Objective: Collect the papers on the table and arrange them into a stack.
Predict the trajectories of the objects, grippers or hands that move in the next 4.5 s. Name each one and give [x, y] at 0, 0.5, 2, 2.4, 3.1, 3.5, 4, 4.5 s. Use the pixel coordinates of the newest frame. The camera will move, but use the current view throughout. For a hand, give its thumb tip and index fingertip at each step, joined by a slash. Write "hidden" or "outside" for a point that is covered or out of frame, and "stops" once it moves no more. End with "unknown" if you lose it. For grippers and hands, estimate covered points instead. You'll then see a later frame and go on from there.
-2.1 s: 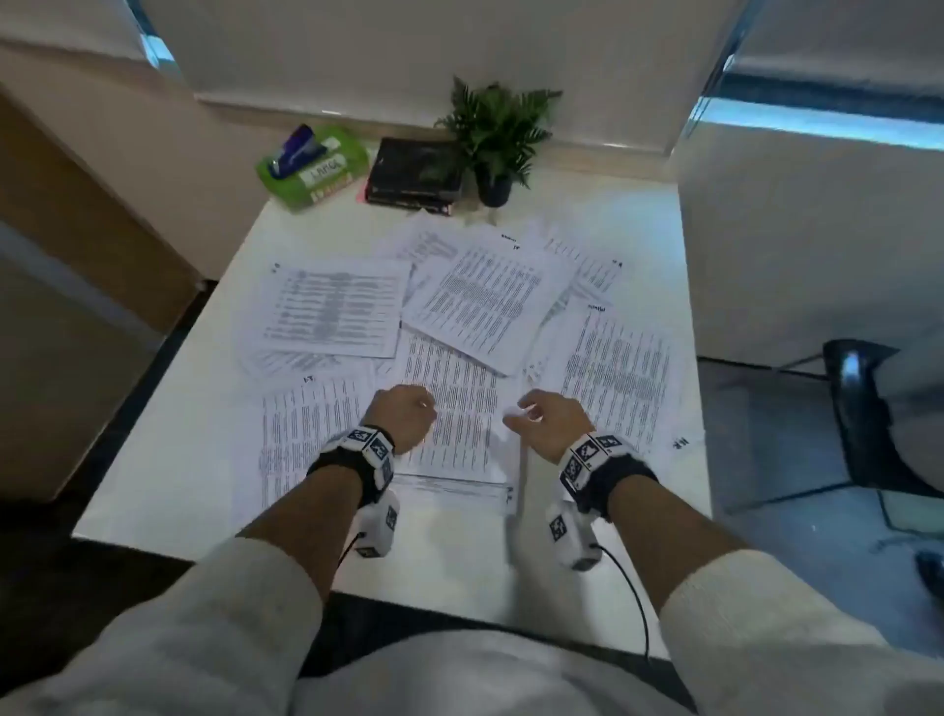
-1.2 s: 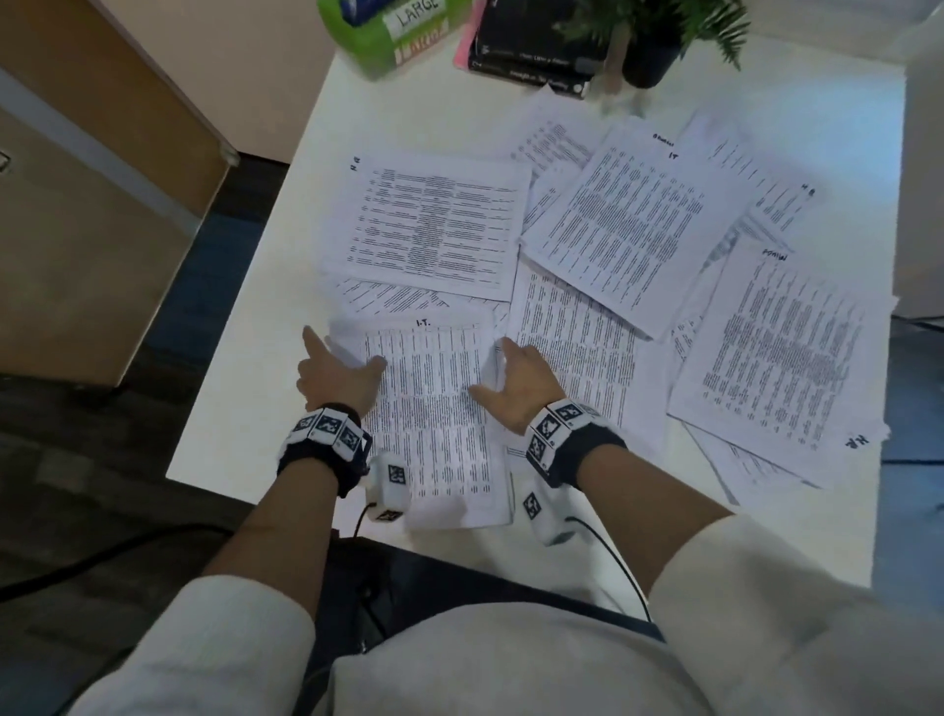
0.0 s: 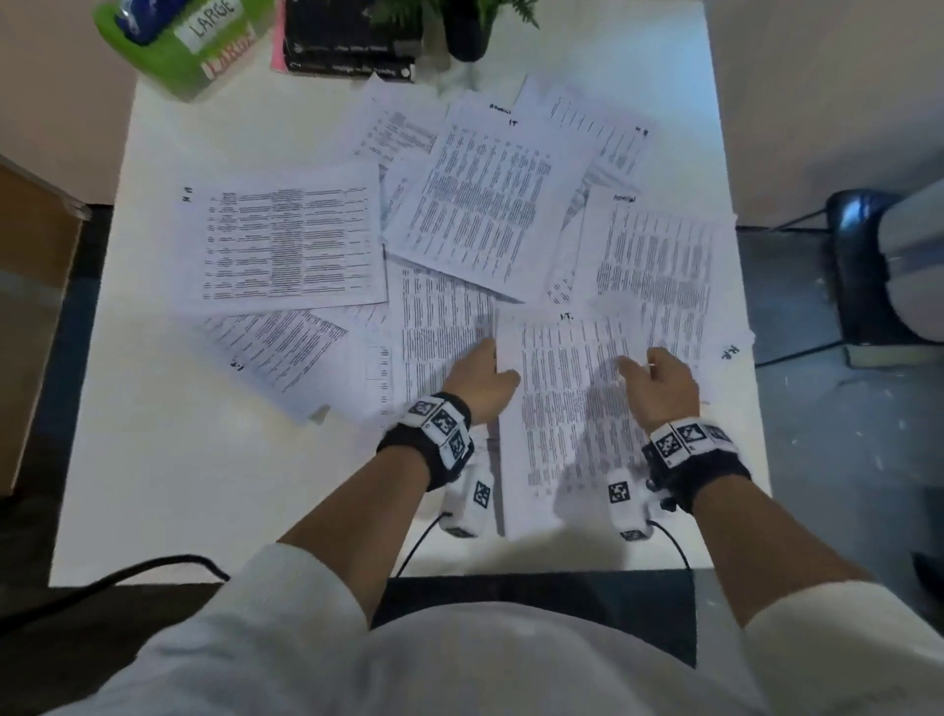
printed sheet marked I.T.: [572, 413] [630, 441] [636, 464] hidden hidden hidden hidden hidden
printed sheet with small Admin heading: [656, 281] [656, 281] [708, 244] [646, 413] [665, 427] [667, 416] stops
printed sheet marked H.R.: [450, 332] [450, 332] [450, 332] [450, 332] [450, 332] [450, 332] [470, 349] [485, 351]
left hand: [511, 371]/[510, 362] [558, 341]/[535, 344] [599, 256]/[586, 231] [551, 400]/[534, 397] [561, 384]/[563, 308] [490, 335]/[490, 325] [435, 342]/[394, 308] [434, 340]/[414, 313]
right hand: [623, 355]/[636, 370] [701, 357]/[706, 374] [756, 267]/[760, 258] [699, 406]/[720, 422] [709, 421]/[717, 401] [680, 357]/[692, 345] [516, 339]/[548, 313] [561, 353]/[562, 347]

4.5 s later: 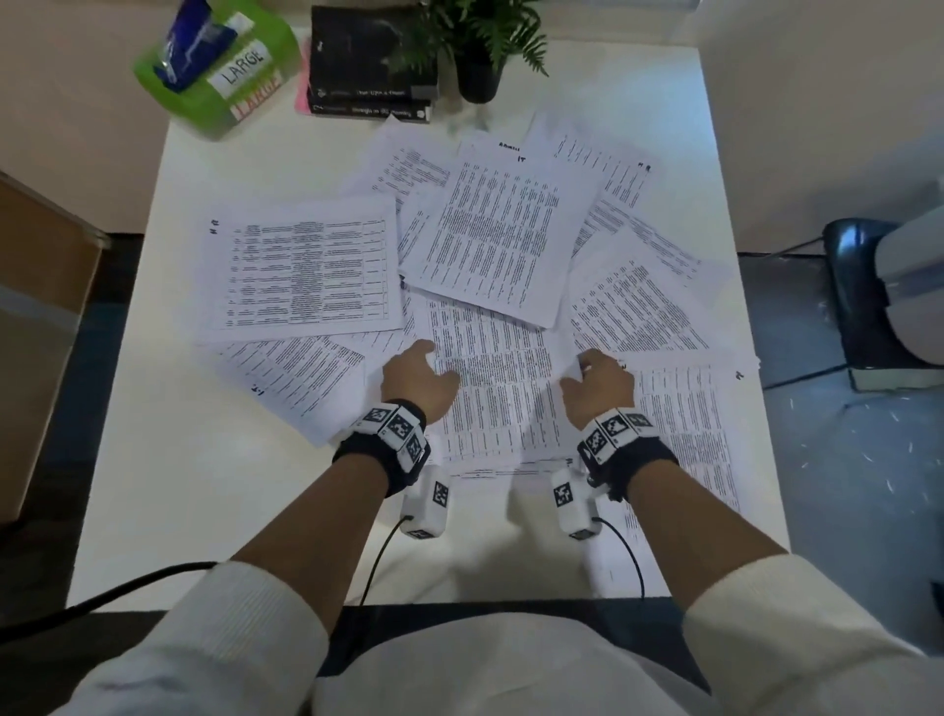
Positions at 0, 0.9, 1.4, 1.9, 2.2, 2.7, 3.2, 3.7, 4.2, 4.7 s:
printed sheet marked H.R.: [499, 376] [613, 425] [660, 461] [650, 483] [650, 483] [650, 483] [650, 483] [650, 483] hidden hidden
printed sheet marked IT: [501, 230] [501, 230] [501, 230] [501, 230] [501, 230] [498, 225] [526, 220] [620, 335] [667, 462] [665, 439]
left hand: [450, 366]/[429, 340] [560, 389]/[525, 345] [598, 420]/[572, 364] [535, 370]/[527, 361] [449, 331]/[437, 319] [438, 247]/[431, 232] [462, 220]/[436, 195] [541, 320]/[549, 298] [578, 403]/[581, 400] [459, 370]/[438, 333]
right hand: [572, 378]/[574, 372] [672, 453]/[687, 451] [722, 431]/[725, 425] [707, 381]/[711, 378] [579, 332]/[588, 323] [549, 260]/[558, 264] [591, 254]/[596, 244] [682, 348]/[694, 329] [742, 434]/[734, 417] [641, 368]/[647, 354]

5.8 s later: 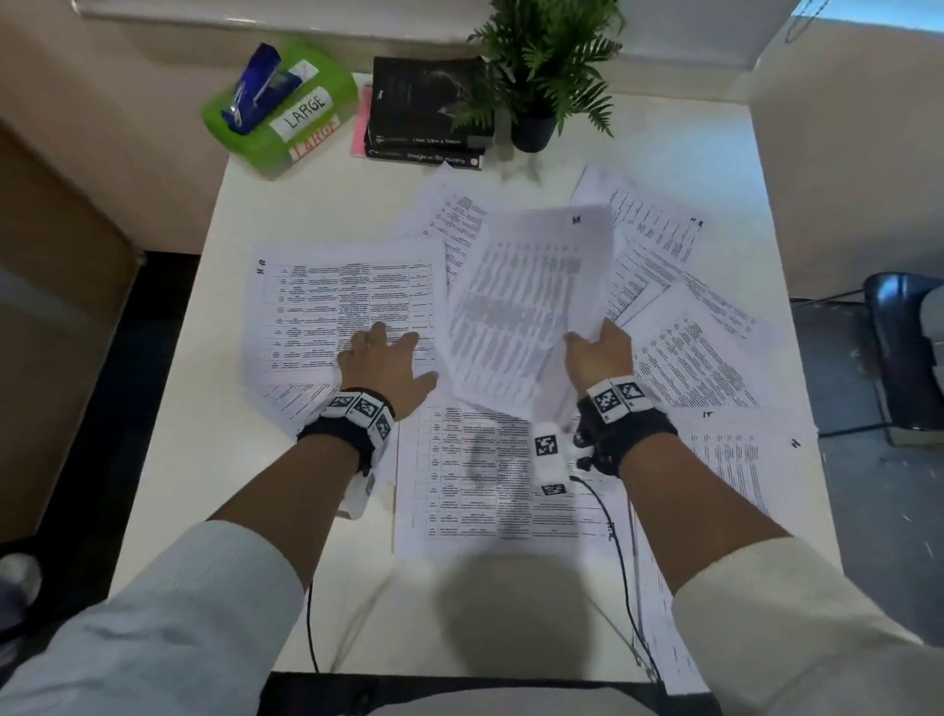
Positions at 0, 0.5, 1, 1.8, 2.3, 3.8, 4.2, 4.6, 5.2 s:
printed sheet with corner initials: [524, 313] [671, 370] [722, 527] [708, 462] [708, 462] hidden hidden hidden hidden
printed sheet marked HR: [347, 307] [347, 307] [347, 307] [347, 307] [357, 314] [755, 535] [768, 533] stops
left hand: [434, 373]/[413, 337] [592, 364]/[572, 327] [661, 510]/[647, 533] [329, 357]/[294, 372] [284, 347]/[237, 324] [656, 460]/[630, 387] [553, 432]/[548, 411] [476, 457]/[423, 412] [400, 407]/[398, 367]
right hand: [568, 337]/[581, 327] [718, 410]/[717, 394] [803, 513]/[804, 518] [530, 413]/[535, 396] [426, 347]/[454, 324] [790, 508]/[798, 488] [778, 485]/[791, 476] [592, 441]/[595, 410] [570, 427]/[601, 376]

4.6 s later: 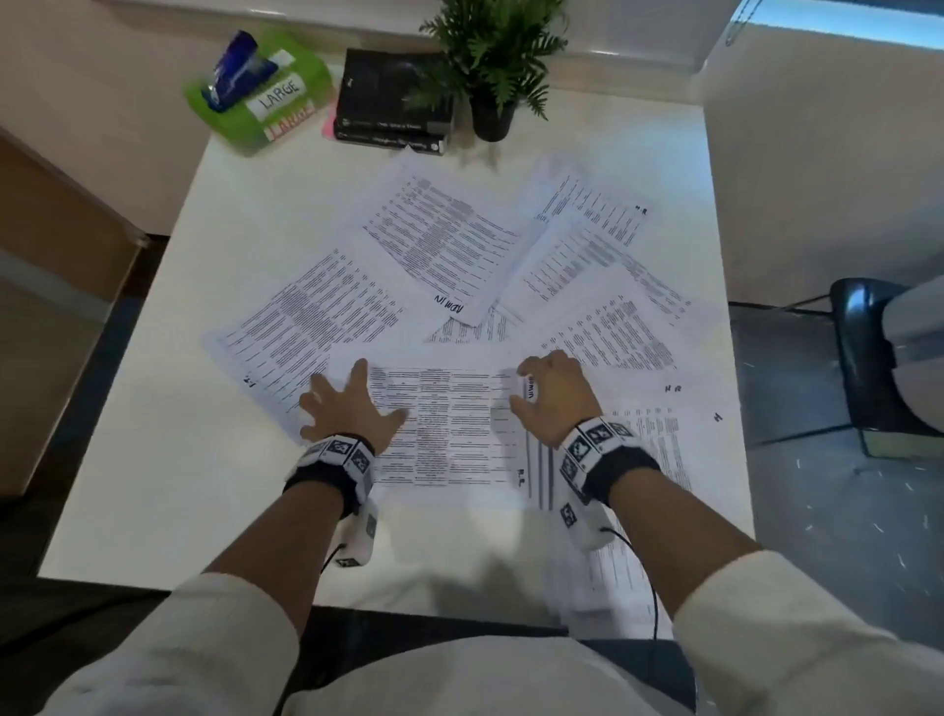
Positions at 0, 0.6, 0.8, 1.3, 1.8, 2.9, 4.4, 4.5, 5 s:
printed sheet marked H.R.: [431, 424] [429, 418] [418, 398] [495, 330] [618, 448] [704, 428] stops
printed sheet marked I.T.: hidden hidden [461, 440] [461, 440] [461, 440] [483, 447] [609, 469] [610, 442] [610, 442]
left hand: [409, 411]/[365, 368] [337, 358]/[340, 323] [309, 326]/[330, 329] [383, 368]/[377, 361] [472, 413]/[488, 397] [477, 389]/[476, 370] [551, 386]/[530, 386] [521, 367]/[508, 371] [317, 332]/[298, 309]
right hand: [512, 397]/[521, 372] [497, 386]/[530, 341] [517, 357]/[552, 338] [662, 359]/[584, 352] [671, 449]/[682, 436] [690, 432]/[748, 403] [652, 417]/[664, 411] [618, 391]/[623, 393] [435, 359]/[448, 340]

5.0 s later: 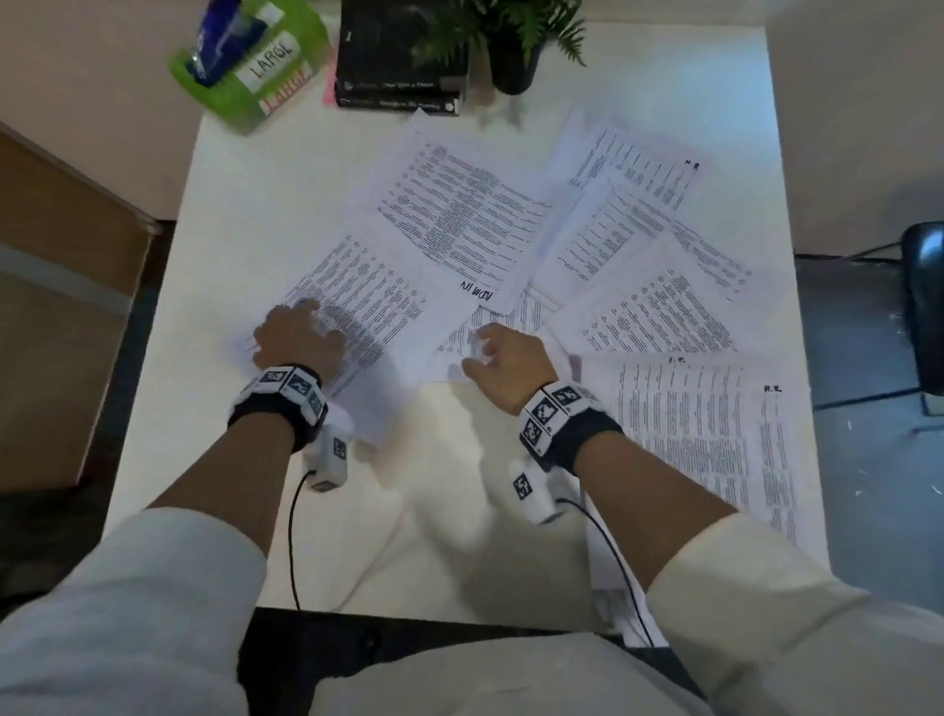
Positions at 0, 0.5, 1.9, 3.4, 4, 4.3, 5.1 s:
printed sheet marked I.T.: [358, 307] [343, 316] [644, 452] [678, 483] stops
printed sheet marked ADMIN: hidden hidden [355, 343] [306, 314] [426, 366] [540, 413] [685, 539]
left hand: [337, 333]/[314, 308] [260, 344]/[192, 298] [553, 399]/[542, 350] [227, 353]/[195, 296] [356, 286]/[371, 297] [467, 321]/[437, 267] [603, 438]/[557, 380]
right hand: [466, 359]/[478, 334] [442, 326]/[469, 291] [682, 455]/[691, 435] [513, 373]/[534, 329] [484, 369]/[498, 362] [599, 418]/[599, 414] [718, 469]/[789, 437]

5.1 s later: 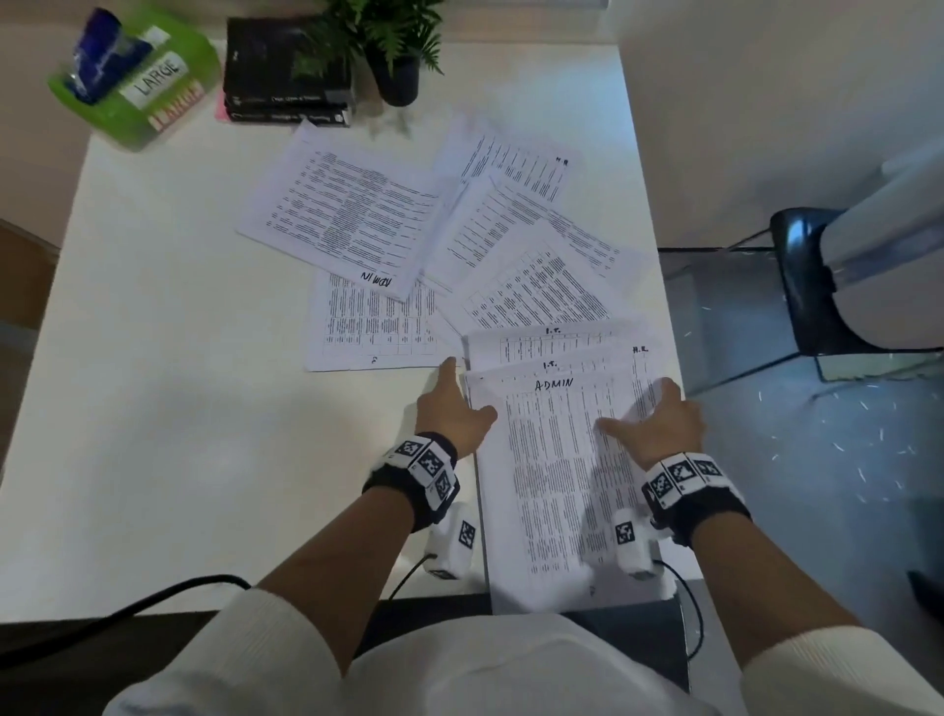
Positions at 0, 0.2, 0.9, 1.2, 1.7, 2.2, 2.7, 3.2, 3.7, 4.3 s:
printed sheet marked I.T.: [553, 369] [557, 370] [469, 357] [478, 358] [478, 358] [478, 358] hidden hidden hidden hidden
printed sheet marked ADMIN: [568, 487] [561, 491] [461, 486] [461, 568] stops
printed sheet marked HR: [534, 288] [534, 288] [534, 288] [534, 288] [543, 242] [487, 143] [464, 387] [462, 440] stops
printed sheet marked IT: [524, 221] [524, 221] [524, 221] [524, 221] [524, 221] [524, 221] [524, 221] [524, 221] [524, 221] [579, 226]
left hand: [489, 404]/[448, 357] [508, 403]/[463, 368] [397, 365]/[358, 329] [399, 342]/[387, 319] [475, 263]/[481, 226] [440, 130]/[429, 146] [416, 374]/[399, 368] [405, 340]/[387, 293] [446, 288]/[449, 265] [475, 271]/[466, 259]
right hand: [599, 424]/[659, 390] [585, 411]/[625, 414] [550, 353]/[584, 349] [562, 342]/[588, 329] [630, 257]/[631, 259] [592, 164]/[680, 91] [498, 355]/[519, 361] [517, 420]/[547, 425] [580, 305]/[615, 318] [656, 255]/[655, 250]

